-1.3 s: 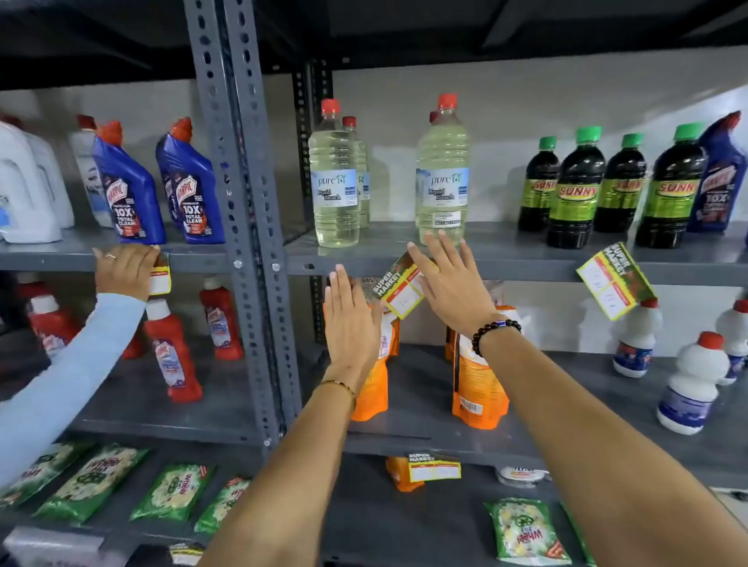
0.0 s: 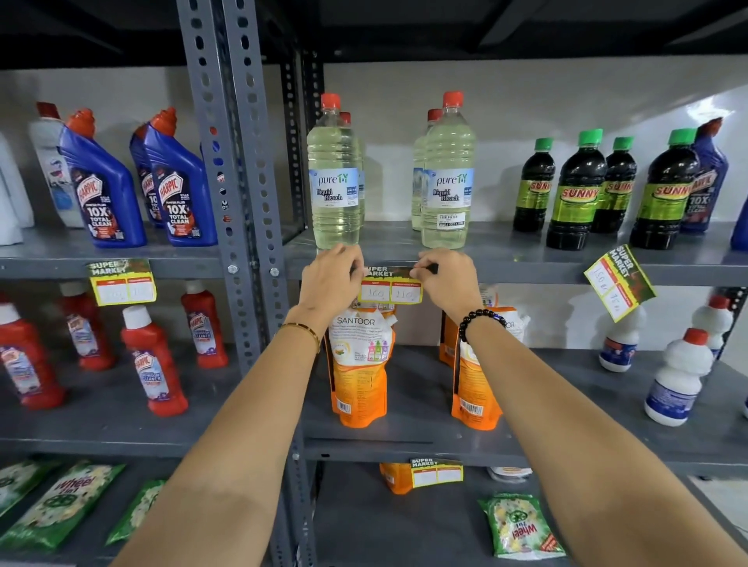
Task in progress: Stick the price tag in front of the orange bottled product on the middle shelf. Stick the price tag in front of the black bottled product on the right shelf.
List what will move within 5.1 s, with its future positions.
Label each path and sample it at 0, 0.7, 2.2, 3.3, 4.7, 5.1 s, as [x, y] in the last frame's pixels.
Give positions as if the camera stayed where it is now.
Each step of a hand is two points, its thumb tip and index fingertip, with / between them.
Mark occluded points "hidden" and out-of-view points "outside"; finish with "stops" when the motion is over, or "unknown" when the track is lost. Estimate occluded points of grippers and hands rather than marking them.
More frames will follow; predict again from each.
yellow supermarket price tag: [618, 282] [618, 282] [618, 282] [659, 304] [660, 288] [645, 288]
left hand: [363, 265]/[358, 270] [365, 259]/[358, 250] [614, 257]/[614, 226] [635, 281]/[639, 289] [646, 265]/[629, 254] [708, 294]/[689, 256]
right hand: [414, 270]/[413, 273] [409, 265]/[417, 249] [661, 297]/[678, 283] [697, 285]/[697, 293] [666, 264]/[673, 269] outside

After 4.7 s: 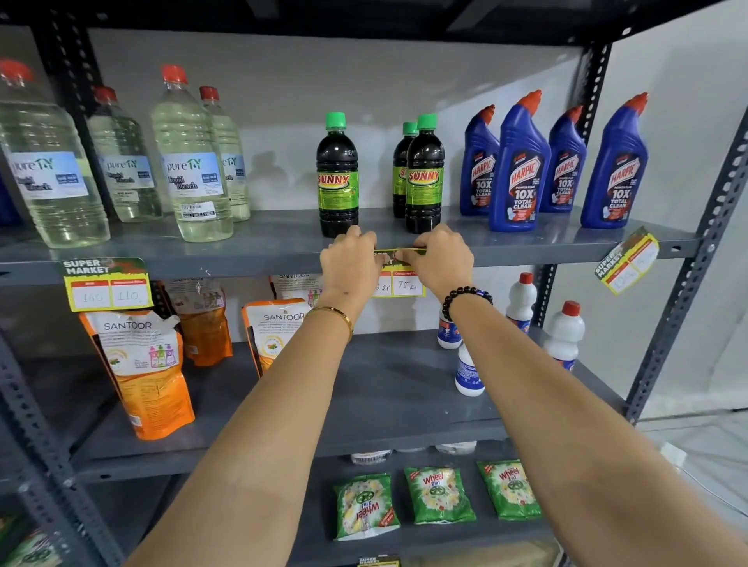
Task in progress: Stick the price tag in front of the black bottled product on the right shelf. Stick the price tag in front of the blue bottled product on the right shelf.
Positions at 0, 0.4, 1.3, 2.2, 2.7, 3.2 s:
yellow supermarket price tag: [626, 260] [626, 260] [623, 266] [600, 267] [597, 262] [594, 264]
left hand: [380, 251]/[369, 241] [432, 277]/[419, 241] [594, 263]/[584, 263] [585, 244]/[574, 247] [585, 236]/[569, 235] [587, 245]/[569, 231]
right hand: [399, 250]/[413, 254] [486, 260]/[496, 229] [640, 230]/[637, 226] [626, 251]/[623, 254] [626, 240]/[631, 239] [606, 241]/[623, 232]

